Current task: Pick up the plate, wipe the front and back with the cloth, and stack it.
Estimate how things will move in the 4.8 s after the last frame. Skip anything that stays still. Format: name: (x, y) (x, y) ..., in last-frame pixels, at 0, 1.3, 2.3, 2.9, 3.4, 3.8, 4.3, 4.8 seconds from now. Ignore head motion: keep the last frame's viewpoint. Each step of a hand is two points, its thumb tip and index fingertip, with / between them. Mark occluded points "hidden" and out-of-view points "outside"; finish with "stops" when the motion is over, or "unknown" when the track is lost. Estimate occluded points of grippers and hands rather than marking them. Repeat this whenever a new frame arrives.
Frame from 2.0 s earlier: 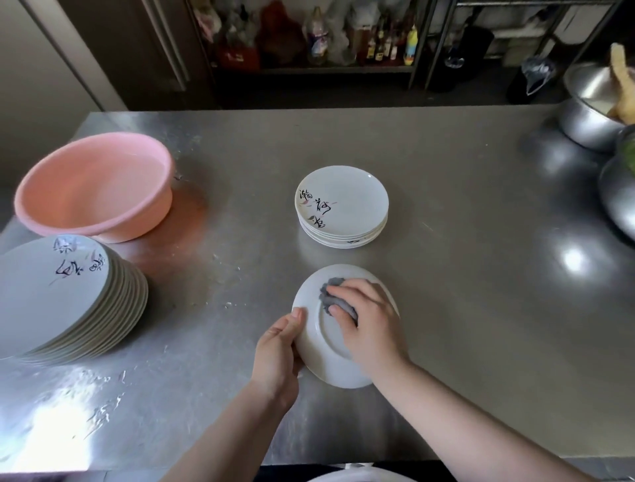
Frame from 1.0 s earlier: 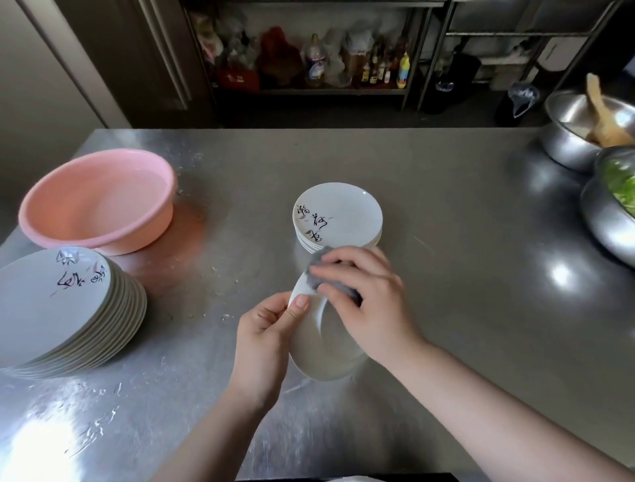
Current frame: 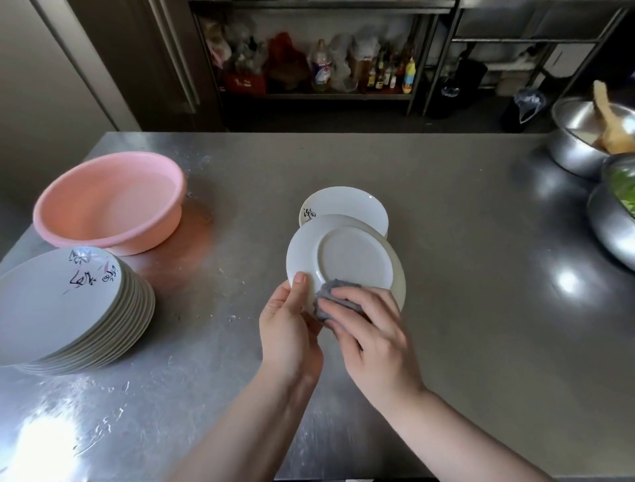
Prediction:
gray cloth: (335, 300) (401, 280) (376, 255) (350, 256) (344, 299) (392, 296) (423, 279) (417, 270)
white plate with calligraphy: (346, 273) (321, 273) (351, 301) (342, 307) (314, 248) (310, 248) (346, 212) (345, 220)
left hand: (305, 276)/(320, 280) (263, 272)/(279, 277) (313, 281)/(324, 287) (305, 286)/(318, 287) (260, 261)/(277, 256) (276, 246)/(283, 252) (335, 225)/(339, 226) (346, 258)/(352, 247)
right hand: (339, 309)/(327, 295) (384, 268)/(389, 253) (361, 246)/(356, 234) (330, 249)/(323, 238) (333, 296)/(330, 279) (373, 282)/(378, 267) (411, 264)/(417, 250) (403, 259)/(408, 245)

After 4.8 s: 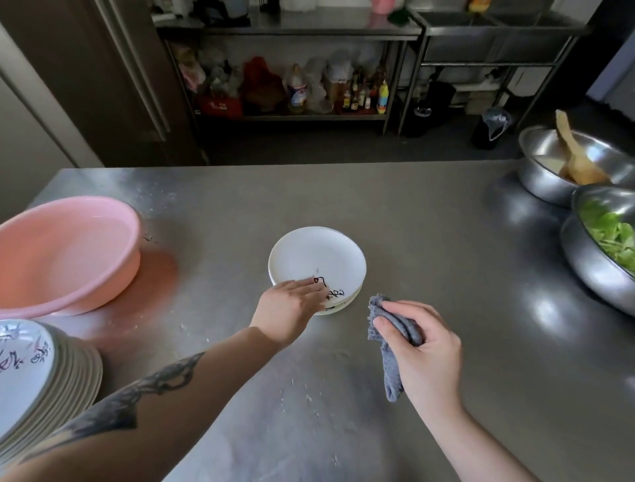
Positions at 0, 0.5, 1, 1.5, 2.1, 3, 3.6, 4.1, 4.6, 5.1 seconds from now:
gray cloth: (392, 338) (372, 347) (282, 399) (84, 443) outside (92, 404) (393, 410) (401, 429) (351, 402) (348, 444)
white plate with calligraphy: (12, 376) (12, 376) (12, 376) (12, 376) (1, 390) (42, 374) (313, 403) (346, 435) stops
left hand: (319, 310)/(325, 299) (311, 308)/(313, 287) (148, 434)/(147, 409) outside outside outside (252, 423)/(246, 396) (299, 455)/(292, 428) (291, 452)/(296, 429) (285, 453)/(293, 432)
right hand: (377, 323)/(381, 310) (354, 337)/(358, 323) (262, 401)/(258, 391) (72, 443)/(43, 446) outside (87, 392)/(70, 382) (374, 394)/(378, 387) (384, 430)/(385, 419) (353, 405)/(339, 387) (352, 442)/(334, 437)

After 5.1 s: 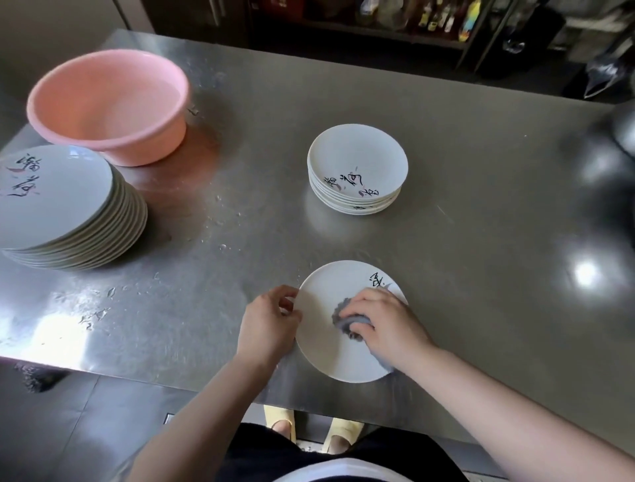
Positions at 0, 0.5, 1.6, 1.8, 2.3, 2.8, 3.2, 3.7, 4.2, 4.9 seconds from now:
gray cloth: (350, 320) (349, 280) (350, 277) (346, 282) (339, 285) (336, 282) (355, 275) (360, 274) (366, 275) (385, 321)
white plate with calligraphy: (352, 321) (348, 324) (366, 322) (366, 321) (365, 323) (354, 323) (354, 319) (353, 317) (334, 291) (331, 291)
left hand: (293, 313)/(304, 298) (302, 305)/(295, 299) (315, 301)/(307, 311) (315, 286)/(311, 298) (323, 286)/(317, 292) (315, 284)/(306, 289) (305, 295)/(297, 304) (295, 298)/(292, 307) (283, 276)/(282, 284) (315, 330)/(312, 320)
right hand: (354, 319)/(339, 312) (350, 286)/(342, 276) (353, 285)/(344, 273) (346, 287)/(337, 277) (342, 291)/(330, 283) (326, 286)/(327, 277) (348, 281)/(347, 273) (357, 282)/(352, 279) (365, 282)/(357, 279) (367, 312)/(366, 299)

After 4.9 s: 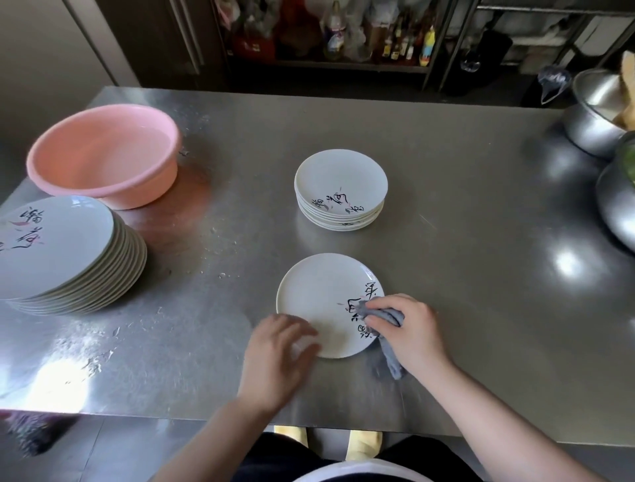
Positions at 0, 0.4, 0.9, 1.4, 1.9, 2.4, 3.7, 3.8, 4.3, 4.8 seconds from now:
gray cloth: (384, 327) (385, 330) (401, 281) (364, 201) (333, 185) (347, 157) (426, 191) (435, 170) (387, 166) (366, 221)
white plate with calligraphy: (330, 305) (331, 302) (332, 272) (370, 229) (371, 222) (360, 219) (342, 162) (350, 165) (379, 198) (372, 183)
left hand: (320, 344)/(316, 336) (330, 365)/(328, 342) (308, 258)/(305, 274) (300, 197)/(322, 213) (292, 191)/(314, 204) (312, 178)/(330, 194) (261, 153)/(282, 150) (269, 152)/(295, 159) (317, 157)/(329, 184) (286, 161)/(321, 168)
right hand: (366, 321)/(364, 308) (369, 321)/(367, 308) (381, 271)/(386, 247) (360, 221)/(353, 193) (341, 199)/(325, 177) (345, 156)/(331, 132) (415, 171)/(417, 143) (423, 149)/(424, 124) (366, 141)/(353, 119) (365, 231)/(348, 222)

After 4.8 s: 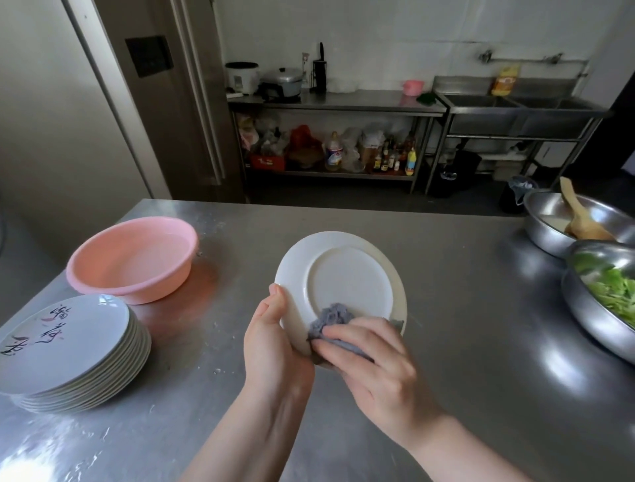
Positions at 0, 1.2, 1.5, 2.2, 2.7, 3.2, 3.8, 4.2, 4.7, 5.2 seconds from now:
gray cloth: (339, 329) (388, 280) (390, 306) (406, 326) (401, 324) (404, 329) (330, 353) (203, 381) (67, 357) (59, 355)
white plate with calligraphy: (341, 300) (327, 305) (322, 307) (340, 277) (330, 278) (330, 282) (335, 282) stops
white plate with calligraphy: (59, 344) (59, 344) (59, 344) (59, 344) (59, 344) (59, 344) (59, 344) (59, 344) (72, 344) (77, 347)
left hand: (279, 280)/(306, 283) (262, 281)/(280, 278) (262, 285)/(278, 290) (344, 280)/(341, 283) (345, 299)/(346, 296) (347, 314)/(347, 304) (251, 385)/(253, 370) (58, 422)/(49, 406) (1, 354)/outside (3, 356)/outside
right hand: (339, 337)/(325, 329) (375, 264)/(367, 249) (374, 290)/(372, 273) (392, 315)/(393, 301) (386, 315)/(387, 301) (389, 322)/(391, 308) (310, 353)/(309, 338) (187, 386)/(179, 372) (57, 358)/(48, 343) (52, 352)/(43, 338)

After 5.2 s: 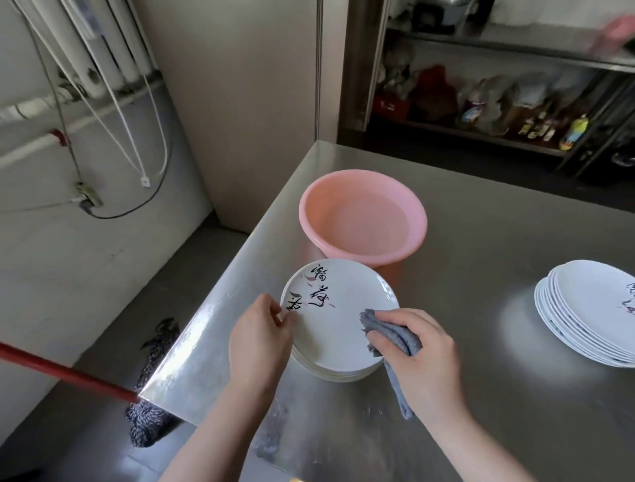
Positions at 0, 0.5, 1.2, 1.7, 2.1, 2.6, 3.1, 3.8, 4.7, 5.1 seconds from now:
gray cloth: (391, 346) (400, 343) (546, 374) outside outside (579, 476) (571, 441) (607, 423) (599, 434) (589, 434)
white plate with calligraphy: (339, 314) (340, 314) (420, 326) (575, 455) (599, 477) (597, 469) (597, 472) (590, 470) (606, 478) (599, 480)
left hand: (289, 311)/(279, 320) (292, 308)/(282, 313) (366, 312)/(369, 292) (541, 447)/(539, 425) (578, 481)/(575, 468) (551, 454)/(566, 446) (545, 454)/(553, 447) (549, 438)/(546, 437) (554, 439)/(560, 451) (569, 433)/(559, 440)
right hand: (372, 336)/(372, 321) (378, 333)/(381, 318) (520, 353)/(534, 334) outside outside outside/(569, 478) (580, 451)/(558, 436) (608, 433)/(594, 417) (608, 442)/(588, 425) (592, 440)/(575, 426)

